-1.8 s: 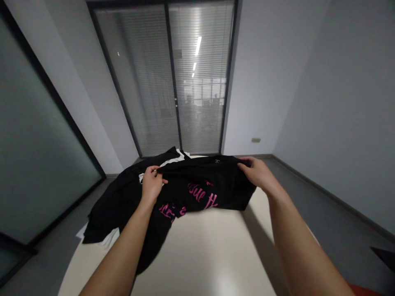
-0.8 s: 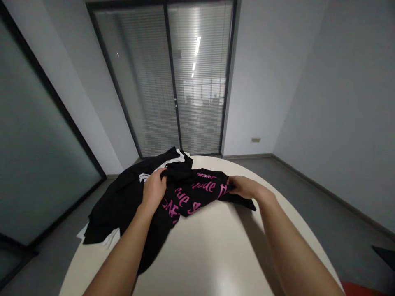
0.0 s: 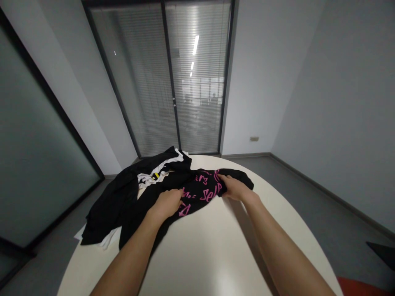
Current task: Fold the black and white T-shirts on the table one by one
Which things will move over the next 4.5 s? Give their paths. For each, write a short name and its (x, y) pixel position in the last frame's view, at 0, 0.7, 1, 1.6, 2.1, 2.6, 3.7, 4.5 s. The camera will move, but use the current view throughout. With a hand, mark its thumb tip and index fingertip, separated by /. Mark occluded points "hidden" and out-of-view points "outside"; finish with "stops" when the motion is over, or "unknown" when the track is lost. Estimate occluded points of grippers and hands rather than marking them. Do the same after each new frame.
black T-shirt with pink lettering: (196, 192) (196, 186) (196, 185) (194, 181) (195, 183) (194, 179) (197, 181) (198, 179)
left hand: (180, 202)/(182, 199) (181, 203)/(179, 192) (173, 189)/(176, 187) (184, 205)/(181, 191) (175, 195)/(179, 191) (171, 184)/(173, 181) (177, 183)/(176, 179) (167, 170)/(167, 171)
right hand: (224, 195)/(218, 175) (229, 174)/(226, 169) (227, 189)/(220, 183) (235, 170)/(234, 169) (210, 197)/(205, 192) (212, 181)/(209, 182) (203, 204)/(200, 203) unknown

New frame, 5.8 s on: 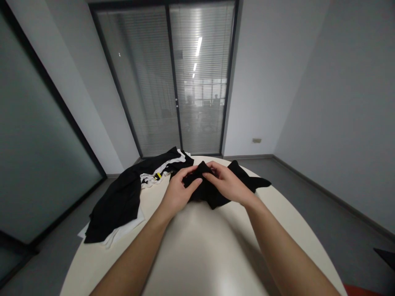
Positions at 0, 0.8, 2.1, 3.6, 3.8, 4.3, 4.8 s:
black T-shirt with pink lettering: (210, 187) (204, 187) (206, 207) (209, 223) stops
left hand: (199, 178)/(198, 167) (184, 167)/(183, 164) (156, 165)/(158, 165) (183, 201)/(183, 196) (183, 190)/(173, 204) (173, 193)/(169, 181) (166, 180)/(165, 172)
right hand: (203, 173)/(200, 171) (216, 170)/(213, 174) (261, 159)/(237, 185) (230, 194)/(227, 190) (232, 192)/(240, 205) (241, 183)/(246, 182) (241, 176)/(243, 171)

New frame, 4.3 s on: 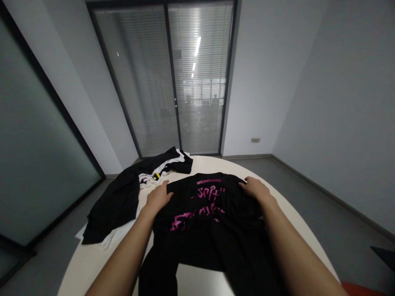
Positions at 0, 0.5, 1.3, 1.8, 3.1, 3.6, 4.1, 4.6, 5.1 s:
black T-shirt with pink lettering: (209, 222) (207, 222) (203, 217) (203, 216) (209, 216) (206, 213) (207, 216) (203, 211) (203, 211)
left hand: (171, 193)/(168, 181) (164, 180)/(163, 172) (166, 158)/(164, 154) (177, 180)/(172, 166) (204, 245)/(208, 218) (198, 227)/(205, 218) (203, 251)/(203, 243) (195, 221)/(198, 223) (195, 218)/(197, 218)
right hand: (240, 183)/(245, 182) (240, 176)/(241, 171) (231, 170)/(236, 154) (239, 184)/(241, 175) (229, 187)/(228, 183) (229, 185)/(227, 181) (228, 188)/(225, 181) (210, 249)/(206, 229) (213, 237)/(210, 229)

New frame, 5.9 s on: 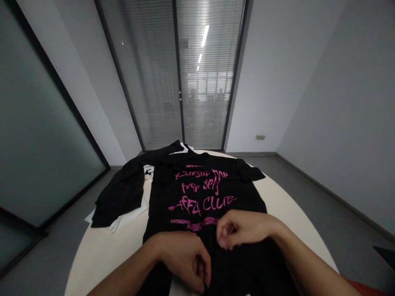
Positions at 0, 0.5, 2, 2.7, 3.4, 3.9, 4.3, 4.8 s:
black T-shirt with pink lettering: (207, 210) (206, 213) (207, 212) (207, 212) (208, 218) (207, 219) (208, 222) (208, 218)
left hand: (201, 292)/(208, 290) (191, 252)/(204, 252) (213, 257)/(215, 260) (224, 277)/(222, 270) outside unknown
right hand: (221, 245)/(222, 245) (254, 195)/(259, 201) (251, 189)/(256, 196) (254, 194)/(256, 194) (250, 187)/(256, 189) (256, 186)/(261, 186) (255, 184)/(259, 183) (191, 241)/(193, 231)

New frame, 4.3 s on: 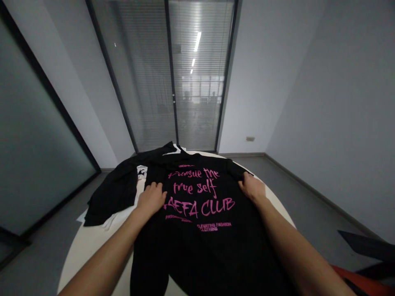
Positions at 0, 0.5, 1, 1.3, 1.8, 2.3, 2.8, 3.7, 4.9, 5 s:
left hand: (167, 192)/(163, 190) (146, 192)/(145, 187) (146, 178)/(152, 177) (153, 180)/(158, 177) (153, 186)/(152, 175) (148, 188)/(151, 178) (150, 186)/(147, 180) (148, 183)/(149, 181) (165, 182)/(162, 175) (166, 182)/(162, 173)
right hand: (241, 181)/(244, 179) (181, 230)/(183, 222) (178, 239)/(175, 229) (175, 273)/(173, 253) (186, 236)/(181, 228) (187, 252)/(178, 243) (182, 244)/(163, 236) outside outside (159, 287)/(160, 277)

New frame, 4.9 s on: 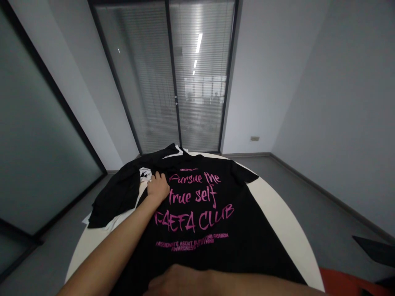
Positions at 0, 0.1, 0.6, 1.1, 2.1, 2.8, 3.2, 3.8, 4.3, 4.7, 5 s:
left hand: (166, 184)/(163, 177) (168, 184)/(163, 175) (149, 179)/(144, 172) (199, 188)/(192, 178) (204, 196)/(202, 183) (203, 193)/(199, 181) (202, 193)/(199, 182) unknown
right hand: outside (158, 293)/(159, 282) (201, 190)/(205, 180) (216, 180)/(215, 176) (215, 163)/(216, 162) (215, 164)/(216, 162) (250, 169)/(252, 170) (250, 162)/(252, 163) (231, 159)/(224, 154) (216, 168)/(220, 163) (217, 170)/(219, 171)

